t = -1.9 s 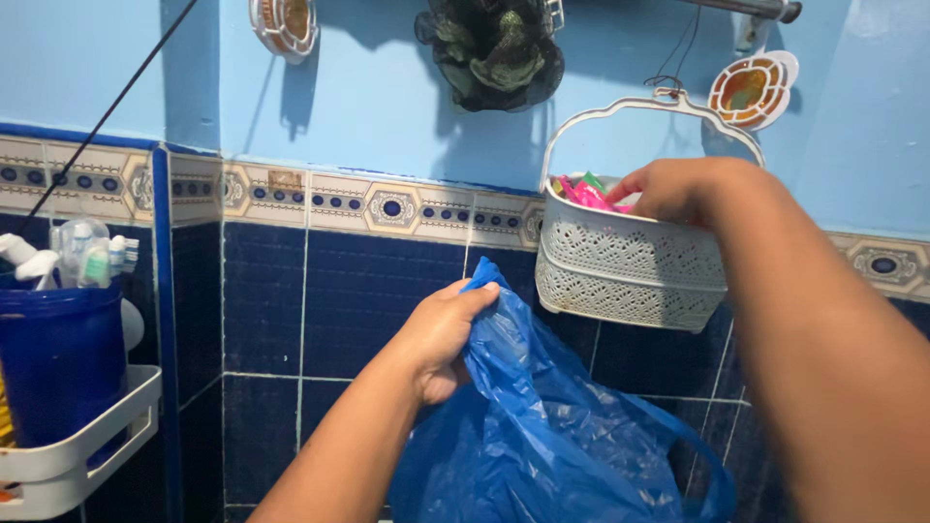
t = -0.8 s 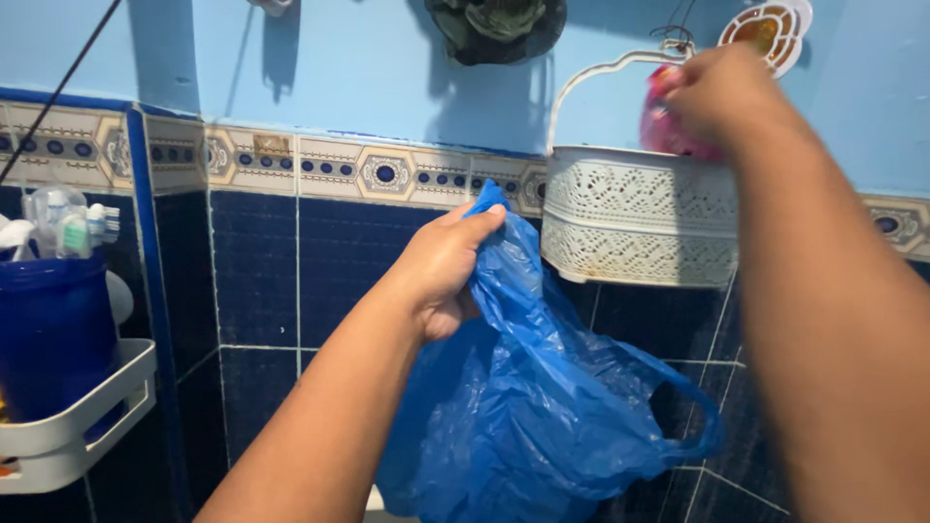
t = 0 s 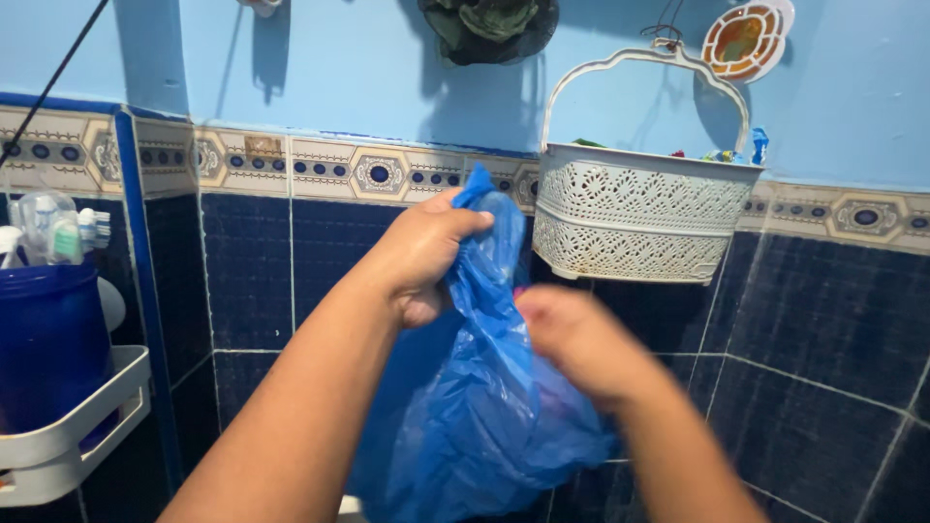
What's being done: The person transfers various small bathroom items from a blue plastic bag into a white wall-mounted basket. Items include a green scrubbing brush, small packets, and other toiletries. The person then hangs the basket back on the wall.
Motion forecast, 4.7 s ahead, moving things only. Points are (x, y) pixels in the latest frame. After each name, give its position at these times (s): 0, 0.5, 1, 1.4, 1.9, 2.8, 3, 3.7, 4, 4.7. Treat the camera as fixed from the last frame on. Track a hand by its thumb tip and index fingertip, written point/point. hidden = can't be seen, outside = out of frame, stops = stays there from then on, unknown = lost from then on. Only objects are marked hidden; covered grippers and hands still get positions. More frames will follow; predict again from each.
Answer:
blue plastic bag: (480, 385) (478, 377) (491, 380) (489, 384) (493, 383) (523, 400) (497, 407) (503, 398) (509, 404) (505, 396)
white lattice basket with handle: (639, 215) (639, 215) (641, 225) (627, 223) (613, 221) (655, 227) (655, 227) (655, 227) (622, 226) (654, 225)
bunch of bright green wrappers: hidden hidden (641, 164) (630, 166) (643, 173) (679, 193) (558, 331) hidden hidden hidden
left hand: (491, 217)/(503, 204) (473, 206)/(481, 195) (485, 219)/(493, 210) (489, 225)/(493, 218) (489, 225)/(496, 216) (514, 234)/(519, 218) (509, 252)/(523, 226) (503, 262)/(514, 238) (503, 266)/(515, 241) (505, 258)/(514, 238)
right hand: (519, 330)/(503, 321) (543, 306)/(545, 309) (659, 188)/(653, 177) (645, 205)/(635, 186) (600, 185)/(594, 160) (713, 199)/(700, 169) (563, 343)/(549, 330) (722, 136)/(722, 109) (695, 197)/(701, 184) (718, 114)/(722, 91)

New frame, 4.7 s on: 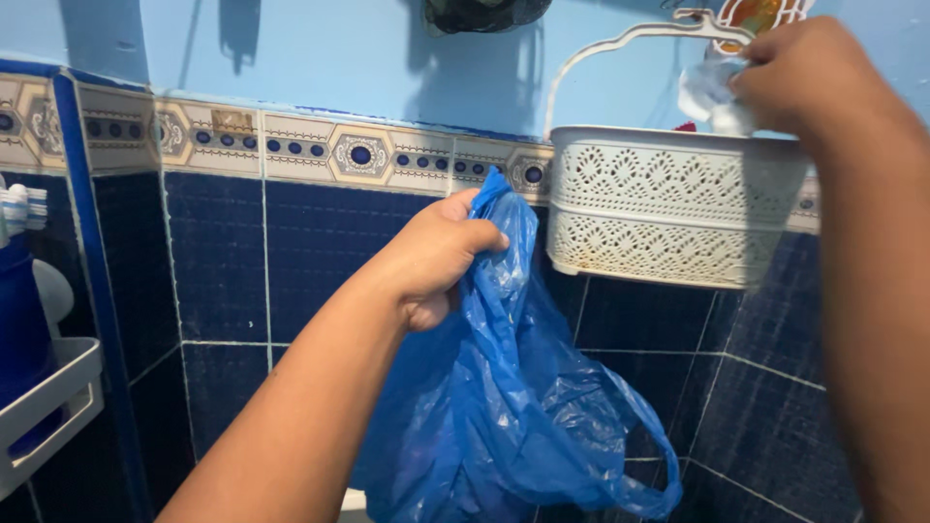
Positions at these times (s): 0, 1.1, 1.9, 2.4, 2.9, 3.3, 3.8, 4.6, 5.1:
blue plastic bag: (501, 389) (480, 405) (514, 408) (514, 410) (517, 401) (488, 402) (465, 411) (509, 387) (490, 398)
white lattice basket with handle: (671, 208) (671, 208) (650, 218) (664, 214) (664, 214) (664, 214) (664, 214) (630, 218) (656, 216)
gold keratin sachet: hidden hidden hidden (676, 99) (746, 83) (582, 372) (531, 382) hidden hidden
left hand: (506, 242)/(515, 220) (493, 258)/(507, 232) (511, 265)/(530, 236) (514, 257)/(531, 230) (518, 251)/(530, 225) (520, 242)/(533, 218) (489, 273)/(515, 237) (497, 213)/(504, 192) (498, 218)/(503, 199)
right hand: (740, 90)/(745, 64) (489, 440)/(480, 422) (649, 203)/(635, 189) (707, 103)/(704, 90) (857, 19)/(837, 12) (616, 335)/(602, 316) (549, 349)/(542, 326) (614, 176)/(621, 164) (701, 110)/(696, 99)

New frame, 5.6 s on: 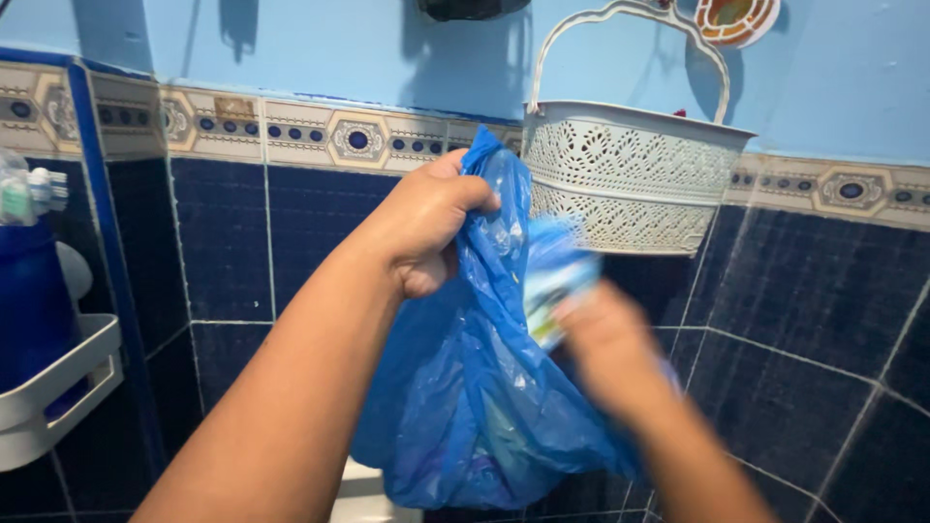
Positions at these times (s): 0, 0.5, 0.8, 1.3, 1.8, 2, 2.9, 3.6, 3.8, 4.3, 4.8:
blue plastic bag: (480, 363) (497, 369) (487, 365) (489, 366) (498, 367) (501, 371) (492, 375) (497, 381) (496, 377) (505, 377) (504, 376)
white lattice basket with handle: (629, 179) (629, 179) (619, 184) (618, 190) (639, 185) (639, 185) (639, 185) (623, 200) (618, 196) (610, 192) (616, 188)
white wrapper with blue lettering: hidden hidden hidden hidden (709, 57) (750, 105) hidden hidden hidden hidden hidden
yellow-gold sachets: hidden hidden hidden hidden hidden hidden hidden (572, 132) (572, 132) (571, 140) (593, 112)
left hand: (496, 201)/(506, 176) (483, 206)/(496, 179) (487, 201)/(497, 177) (486, 202)/(498, 178) (496, 206)/(509, 179) (496, 209)/(508, 185) (486, 222)/(499, 191) (490, 228)/(502, 203) (495, 228)/(507, 202) (497, 230)/(511, 201) (498, 229)/(515, 201)
right hand: (551, 310)/(545, 309) (622, 122)/(627, 124) (593, 120)/(592, 106) (622, 156)/(608, 153) (761, 34)/(768, 18) (812, 117)/(825, 101) (679, 117)/(674, 109) (601, 201)/(580, 146) (590, 193)/(580, 131) (578, 198)/(557, 139) (613, 146)/(615, 107)

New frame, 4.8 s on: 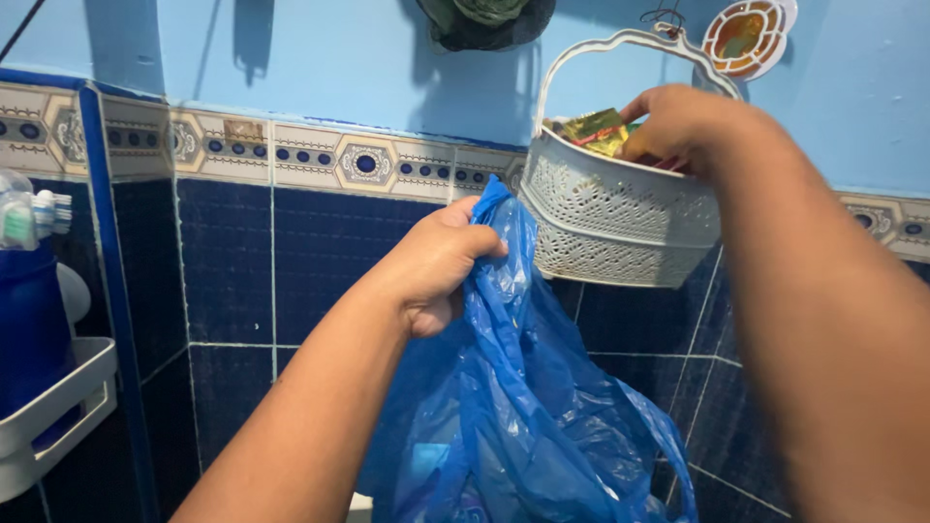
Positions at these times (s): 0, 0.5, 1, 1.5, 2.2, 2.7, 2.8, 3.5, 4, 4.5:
blue plastic bag: (509, 400) (516, 405) (490, 409) (498, 405) (507, 403) (508, 409) (508, 409) (527, 408) (512, 413) (501, 412)
white lattice basket with handle: (622, 214) (657, 226) (657, 226) (657, 226) (634, 227) (631, 229) (633, 229) (661, 238) stops
yellow-gold sachets: (599, 134) (684, 83) (564, 329) hidden hidden hidden hidden hidden hidden hidden
maroon packet: hidden hidden hidden hidden hidden (593, 153) (589, 138) (705, 99) (663, 273) hidden
left hand: (504, 250)/(521, 222) (518, 244)/(528, 217) (509, 243)/(528, 212) (494, 249)/(507, 216) (500, 259)/(515, 228) (506, 260)/(521, 229) (506, 260)/(521, 229) (521, 255)/(531, 227) (513, 262)/(528, 231) (519, 265)/(533, 231)
right hand: (619, 168)/(620, 129) (736, 63)/(742, 56) (583, 343)/(593, 340) (687, 137)/(691, 139) (614, 196)/(607, 179) (618, 154)/(606, 152) (629, 132)/(619, 130) (811, 85)/(827, 87) (749, 289)/(772, 275) (531, 469)/(521, 447)

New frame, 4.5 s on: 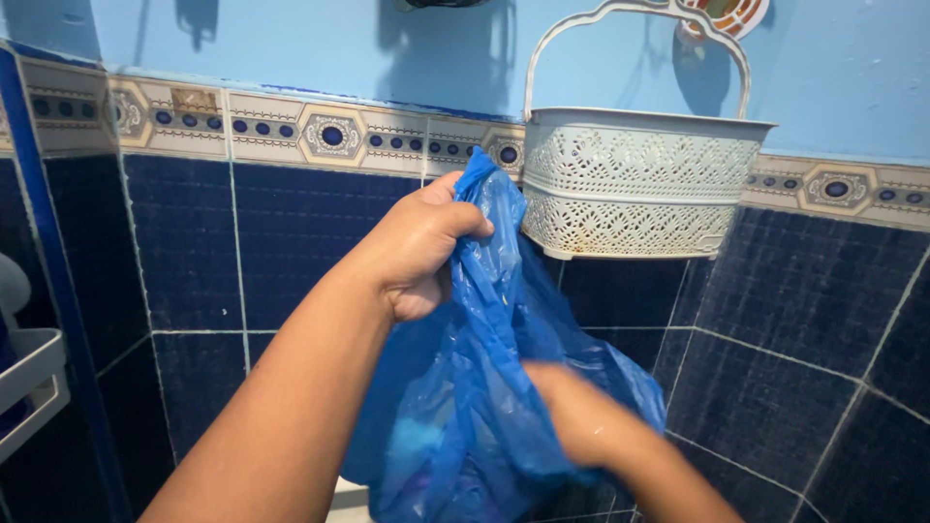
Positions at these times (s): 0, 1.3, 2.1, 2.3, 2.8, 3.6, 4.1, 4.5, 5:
blue plastic bag: (472, 378) (451, 381) (459, 391) (459, 388) (494, 390) (479, 395) (507, 387) (531, 372) (522, 377)
white lattice basket with handle: (639, 183) (588, 181) (602, 188) (613, 190) (620, 189) (620, 189) (620, 189) (618, 196) (630, 197)
small green sachet: hidden hidden (608, 116) (617, 127) (685, 95) (568, 343) hidden hidden hidden
left hand: (488, 228)/(502, 192) (458, 220)/(468, 212) (463, 226)/(471, 218) (468, 226)/(478, 215) (479, 224)/(495, 213) (492, 226)/(503, 212) (508, 223)/(519, 209) (514, 205)/(520, 193) (518, 224)/(527, 209)
right hand: (507, 434)/(497, 413) (607, 176)/(592, 144) (620, 130)/(617, 119) (634, 138)/(637, 118) (711, 88)/(721, 66) (588, 323)/(587, 311) (680, 69)/(682, 54) (572, 178)/(552, 151) (601, 119)/(597, 105)

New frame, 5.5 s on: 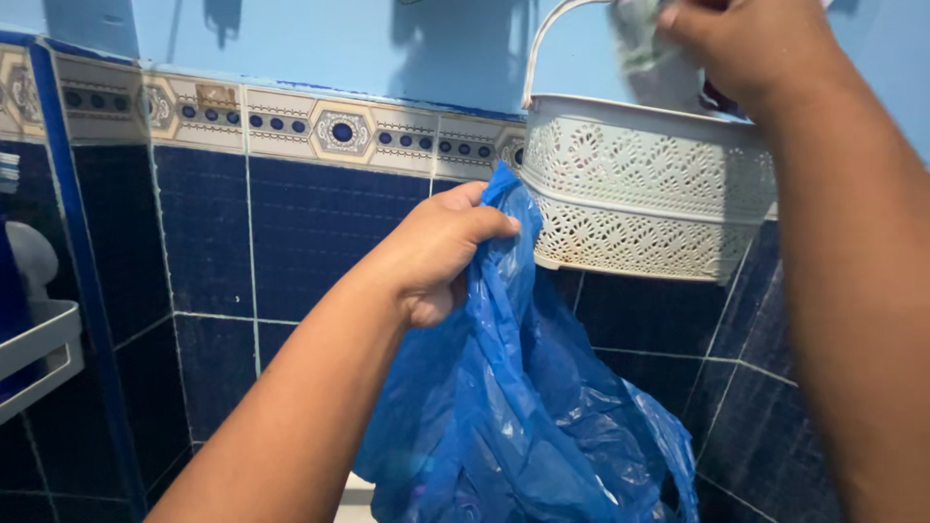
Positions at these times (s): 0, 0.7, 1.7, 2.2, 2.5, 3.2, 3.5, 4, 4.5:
blue plastic bag: (511, 392) (496, 396) (470, 399) (503, 397) (501, 395) (482, 396) (491, 394) (490, 394) (511, 402)
white lattice basket with handle: (647, 189) (647, 189) (647, 189) (647, 189) (636, 202) (644, 214) (626, 203) (654, 195) (654, 195)
white wrapper with green print: (651, 51) (642, 276) hidden hidden hidden hidden hidden hidden hidden
red packet: hidden hidden hidden hidden hidden hidden hidden (677, 73) (750, 52)
left hand: (512, 225)/(526, 212) (493, 228)/(500, 216) (489, 219)/(499, 206) (497, 219)/(504, 204) (493, 226)/(506, 209) (483, 231)/(490, 218) (485, 231)/(498, 215) (491, 231)/(501, 216) (506, 234)/(518, 220)
right hand: (671, 24)/(685, 29) (676, 213)/(666, 213) (520, 295)/(515, 294) (657, 60)/(668, 55) (603, 156)/(596, 135) (647, 202)/(623, 172) (644, 190)/(625, 176) (679, 58)/(683, 39) outside

